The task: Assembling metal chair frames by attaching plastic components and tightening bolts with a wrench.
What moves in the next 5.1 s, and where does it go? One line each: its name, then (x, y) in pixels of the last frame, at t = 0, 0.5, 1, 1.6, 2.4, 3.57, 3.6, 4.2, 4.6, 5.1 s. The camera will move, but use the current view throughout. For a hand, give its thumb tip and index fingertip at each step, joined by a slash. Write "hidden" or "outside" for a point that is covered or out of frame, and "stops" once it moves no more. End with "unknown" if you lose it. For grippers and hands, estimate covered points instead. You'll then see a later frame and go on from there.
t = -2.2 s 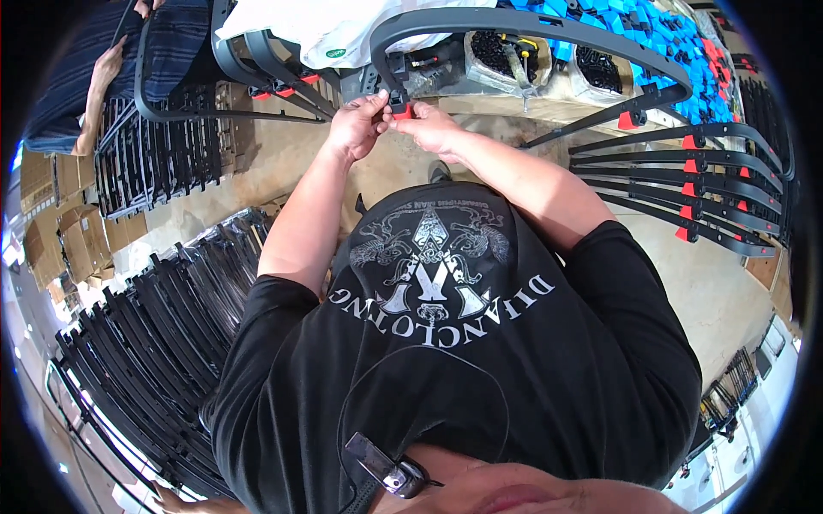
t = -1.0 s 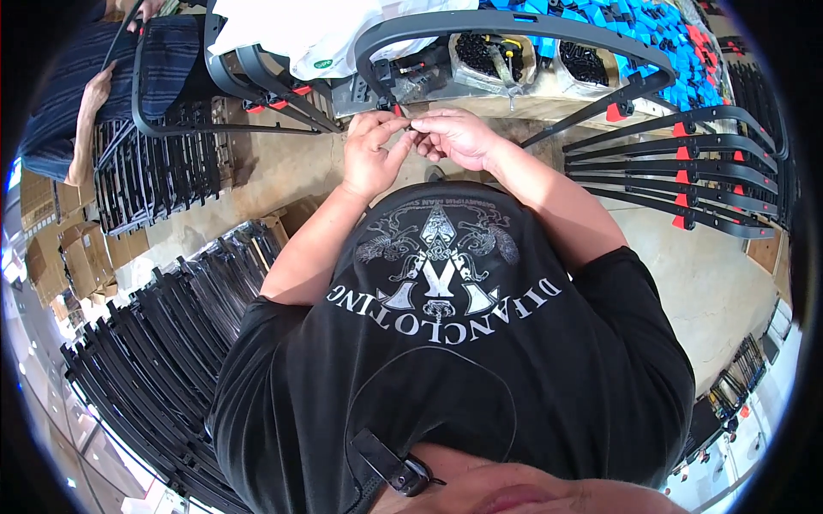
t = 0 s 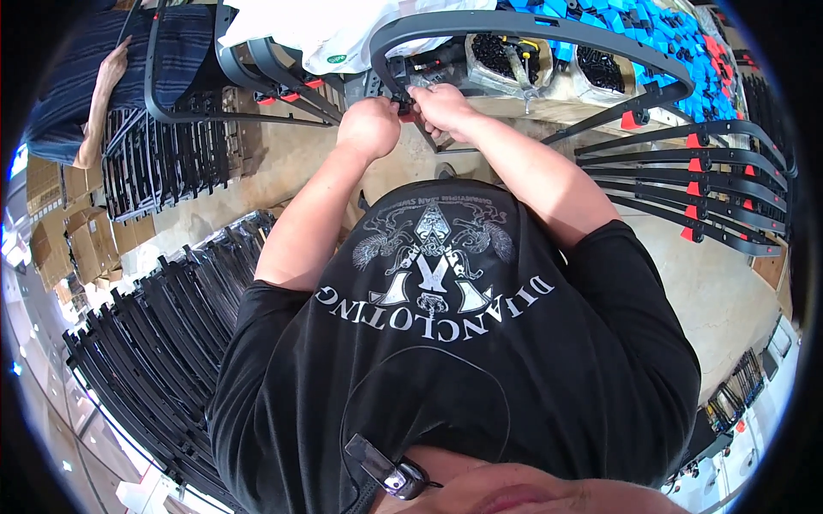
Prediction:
silver ratchet wrench: (518, 71) (518, 71) (518, 71) (528, 78) (505, 136) (501, 166) (500, 166) (457, 150) (423, 139) (416, 143)
yellow and black T-handle hex key: (525, 49) (525, 49) (525, 49) (500, 79) (466, 123) (375, 99) (375, 99) (382, 98) (373, 101) (374, 103)
left hand: (395, 106)/(388, 117) (395, 107)/(387, 117) (396, 105)/(387, 116) (396, 104)/(389, 114) (482, 129)/(479, 109) (382, 100)/(366, 99) (382, 101)/(366, 99) (379, 100)/(379, 96) (382, 97)/(380, 102) (386, 95)/(380, 103)
right hand: (408, 91)/(414, 111) (408, 93)/(407, 102) (408, 92)/(408, 103) (520, 58)/(529, 52) (506, 158)/(496, 134) (491, 179)/(493, 180) (490, 179)/(493, 181) (444, 148)/(445, 146) (410, 132)/(415, 128) (411, 124)/(416, 122)

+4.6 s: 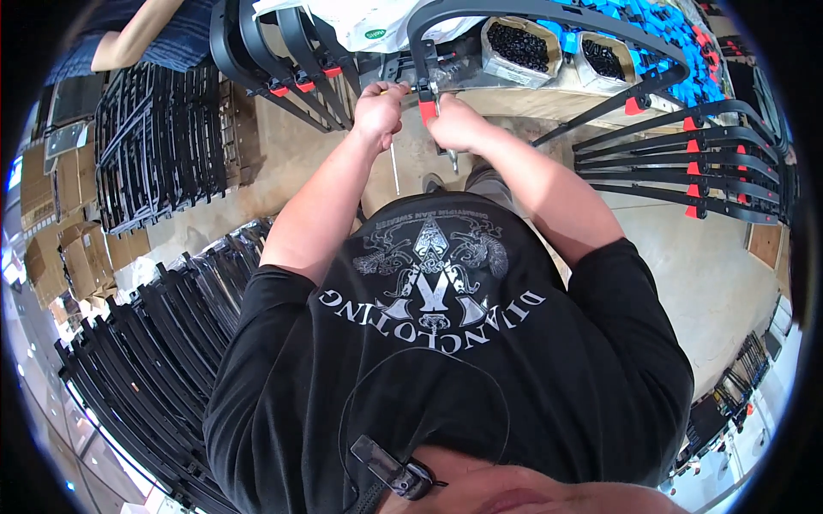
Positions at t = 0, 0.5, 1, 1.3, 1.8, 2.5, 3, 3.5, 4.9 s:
silver ratchet wrench: (445, 126) (439, 130) (432, 132) (433, 133) (433, 135) (435, 134) (438, 133) (443, 103) (435, 127)
left hand: (404, 84)/(400, 90) (407, 82)/(401, 91) (404, 85)/(397, 93) (403, 84)/(396, 92) (403, 83)/(396, 90) (405, 82)/(398, 90) (402, 86)/(396, 94) (405, 86)/(400, 93) (411, 112)/(401, 115)
right hand: (432, 120)/(435, 117) (432, 112)/(436, 110) (420, 119)/(421, 129) (424, 124)/(421, 130) (428, 106)/(431, 115) (423, 120)/(424, 130) (426, 130)/(428, 134) (433, 123)/(443, 124) (420, 149)/(442, 133)

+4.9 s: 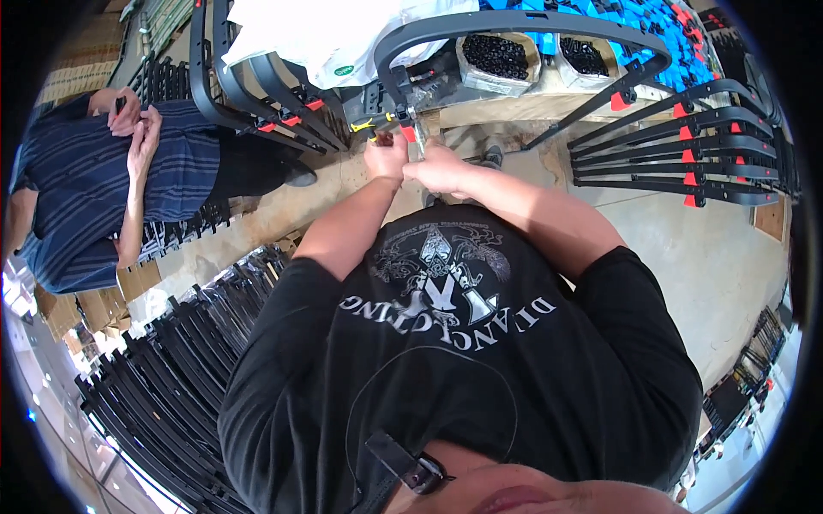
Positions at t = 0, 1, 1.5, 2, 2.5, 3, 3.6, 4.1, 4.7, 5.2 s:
silver ratchet wrench: (422, 149) (551, 173) (584, 140) (590, 109) (588, 131) (606, 131) (594, 129) (604, 96) (610, 146) (608, 145)
yellow and black T-handle hex key: (370, 123) (362, 128) (556, 120) (607, 121) (612, 93) (606, 94) (608, 93) (611, 96) (617, 98) (620, 97)
left hand: (399, 134)/(390, 137) (369, 115)/(372, 128) (574, 141)/(566, 147) (617, 118)/(607, 114) (619, 109)/(608, 101) (629, 115)/(626, 118) (614, 129)/(604, 129) (635, 117)/(634, 121) (620, 128)/(614, 132) (622, 126)/(614, 130)
right hand: (409, 173)/(430, 153) (544, 182)/(541, 179) (599, 141)/(582, 137) (624, 130)/(612, 119) (639, 95)/(631, 98) (638, 92)/(625, 99) (634, 88)/(626, 105) (622, 92)/(616, 100) (625, 92)/(620, 105) (626, 94)/(623, 106)

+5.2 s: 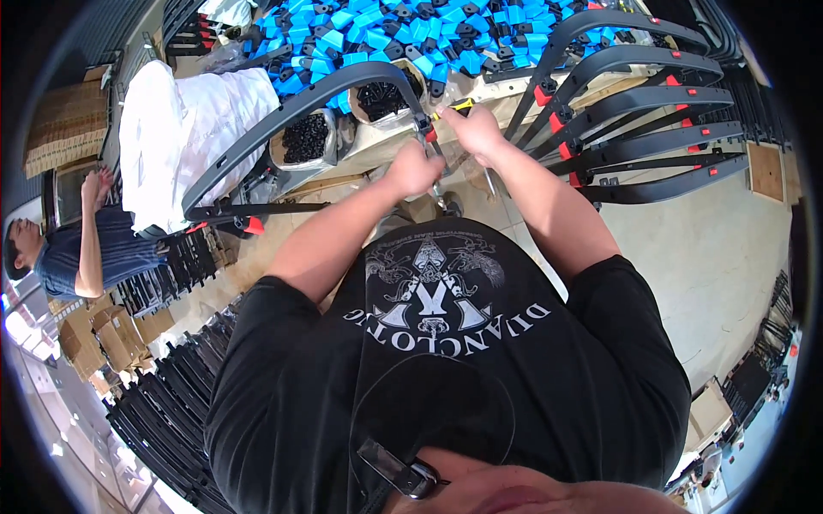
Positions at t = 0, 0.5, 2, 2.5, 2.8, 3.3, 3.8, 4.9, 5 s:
black metal chair frame with red clips: (283, 116) (283, 116) (283, 116) (283, 116) (283, 116) (283, 116) (291, 118) (266, 143) (270, 143)
silver ratchet wrench: (435, 177) (436, 179) (427, 155) (306, 150) (289, 180) (268, 179) (268, 179) hidden hidden
yellow and black T-handle hex key: (459, 108) (456, 108) (456, 107) (471, 101) (434, 191) (316, 128) stops
left hand: (435, 154)/(431, 161) (439, 157)/(431, 160) (436, 157)/(418, 153) (319, 165)/(309, 155) (300, 183)/(287, 177) (285, 252)/(285, 247) (265, 207)/(256, 210) (260, 229)/(259, 242) (263, 228)/(260, 232)
right hand: (437, 111)/(451, 122) (439, 109)/(450, 124) (459, 140)/(476, 121) (448, 113)/(474, 97) (410, 184)/(412, 175) (342, 176)/(353, 162) (432, 119)/(456, 113) (416, 132)/(435, 141) (418, 133)/(435, 139)

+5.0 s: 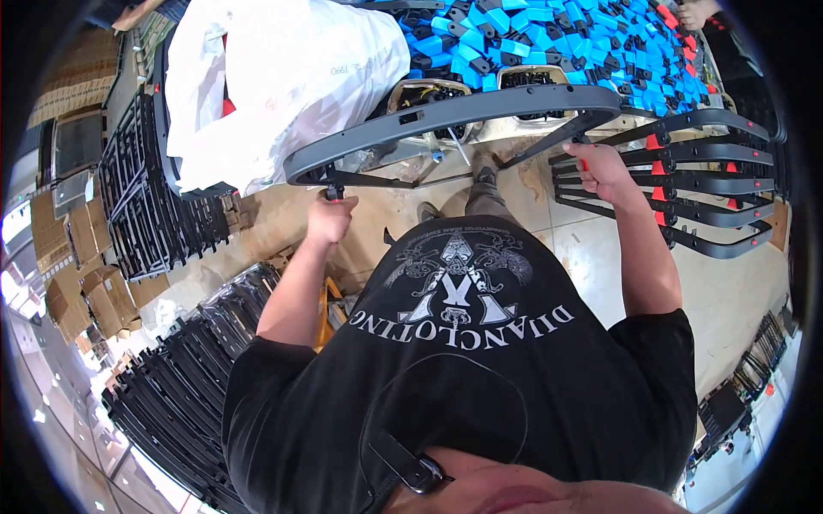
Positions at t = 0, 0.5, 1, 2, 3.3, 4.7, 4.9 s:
left hand: (354, 199)/(345, 203) (366, 188)/(353, 175) (365, 184)/(350, 175) (375, 138)/(358, 144) (415, 128)/(412, 105) (418, 91)/(407, 62) (501, 102)/(485, 53)
right hand: (569, 149)/(581, 160) (563, 150)/(582, 137) (550, 141)/(557, 137) (535, 44)/(560, 37) (527, 39)/(548, 33) (537, 45)/(560, 57) (538, 47)/(560, 56)

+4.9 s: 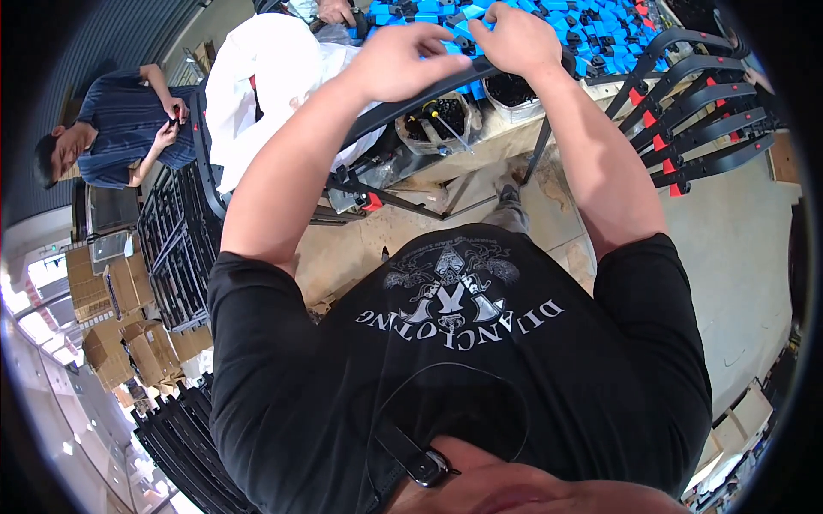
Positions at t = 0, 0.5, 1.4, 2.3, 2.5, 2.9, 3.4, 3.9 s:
black metal chair frame with red clips: (431, 89) (464, 68) (433, 86) (504, 192) (567, 215) (696, 255) (764, 213) (765, 183)
small red plastic insert: hidden hidden hidden (473, 179) (525, 197) (653, 234) (760, 196) (760, 167)
left hand: (461, 67)/(444, 43) (487, 90)/(447, 74) (409, 90)/(409, 106) (442, 199)/(425, 166) (426, 213)/(409, 194) (584, 246)/(578, 241) (726, 210)/(719, 197) (731, 181)/(723, 173)
right hand: (476, 22)/(499, 26) (473, 21)/(495, 25) (474, 26)/(493, 21) (574, 152)/(592, 160) (632, 184)/(642, 191) (725, 228)/(711, 235) (753, 279)/(748, 274) (632, 364)/(625, 369)

